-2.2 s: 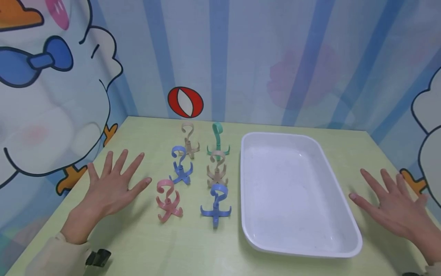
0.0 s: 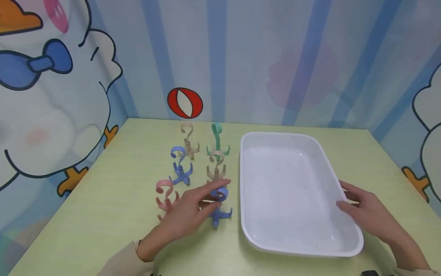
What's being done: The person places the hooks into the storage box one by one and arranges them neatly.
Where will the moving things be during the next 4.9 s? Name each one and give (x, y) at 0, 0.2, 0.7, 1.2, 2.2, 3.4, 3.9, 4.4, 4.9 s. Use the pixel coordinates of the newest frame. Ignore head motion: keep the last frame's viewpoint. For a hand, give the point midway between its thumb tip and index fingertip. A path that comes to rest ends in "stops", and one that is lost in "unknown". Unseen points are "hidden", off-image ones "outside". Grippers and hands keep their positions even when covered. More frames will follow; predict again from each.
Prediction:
blue plastic four-prong hook: (217, 209) (218, 210) (220, 203) (230, 190) (255, 170) (270, 159) (273, 156) (286, 152) (289, 153)
left hand: (225, 188) (225, 187) (225, 177) (235, 164) (263, 146) (279, 137) (285, 135) (296, 131) (298, 133)

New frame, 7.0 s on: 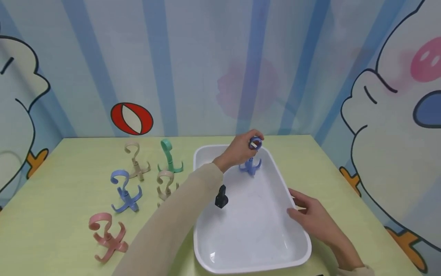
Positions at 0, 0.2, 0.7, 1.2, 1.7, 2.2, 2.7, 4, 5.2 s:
pink plastic four-prong hook: (107, 238) (107, 238) (107, 238) (107, 238) (107, 238) (107, 238) (107, 238) (107, 238) (98, 240)
left hand: (257, 145) (259, 146) (256, 145) (246, 138) (230, 133) (221, 133) (205, 139) (149, 171) (119, 206)

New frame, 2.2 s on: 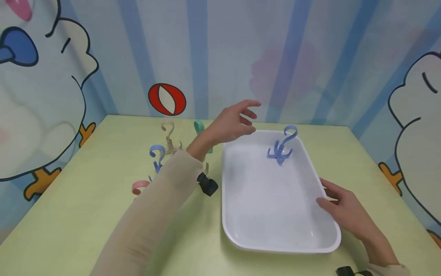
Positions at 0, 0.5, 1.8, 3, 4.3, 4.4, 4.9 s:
pink plastic four-prong hook: (139, 189) (139, 189) (139, 189) (147, 204) (155, 200) (156, 201) (164, 200)
left hand: (255, 119) (240, 123) (187, 150) (158, 180) (161, 181) (163, 180) (171, 178)

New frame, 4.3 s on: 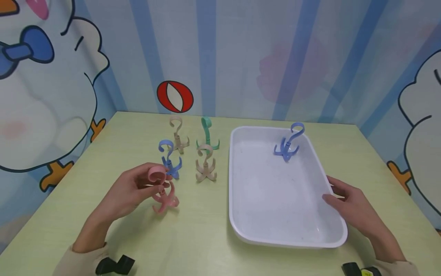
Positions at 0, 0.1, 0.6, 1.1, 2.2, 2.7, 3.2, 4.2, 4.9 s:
pink plastic four-prong hook: (163, 194) (165, 194) (173, 194) (188, 190) (217, 175) (231, 170) (242, 162) (251, 155) (254, 152)
left hand: (170, 175) (171, 174) (180, 173) (194, 170) (220, 151) (233, 146) (243, 140) (253, 136) (256, 135)

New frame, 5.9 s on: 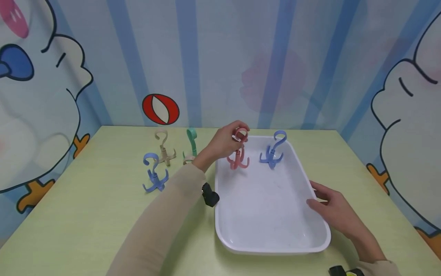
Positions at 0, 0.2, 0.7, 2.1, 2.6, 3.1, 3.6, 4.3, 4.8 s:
left hand: (244, 139) (246, 138) (245, 139) (244, 137) (245, 138) (244, 132) (239, 129) (227, 131) (214, 136)

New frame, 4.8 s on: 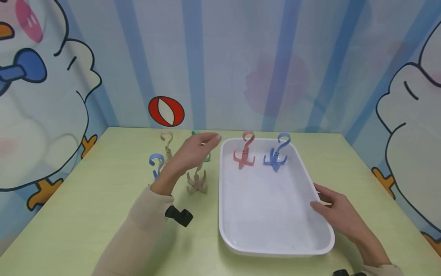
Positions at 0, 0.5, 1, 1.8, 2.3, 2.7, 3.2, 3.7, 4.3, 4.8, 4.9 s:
left hand: (219, 137) (209, 140) (210, 160) (203, 162) (205, 163) (206, 163) (206, 163) (205, 161) (205, 158) (207, 153) (207, 153)

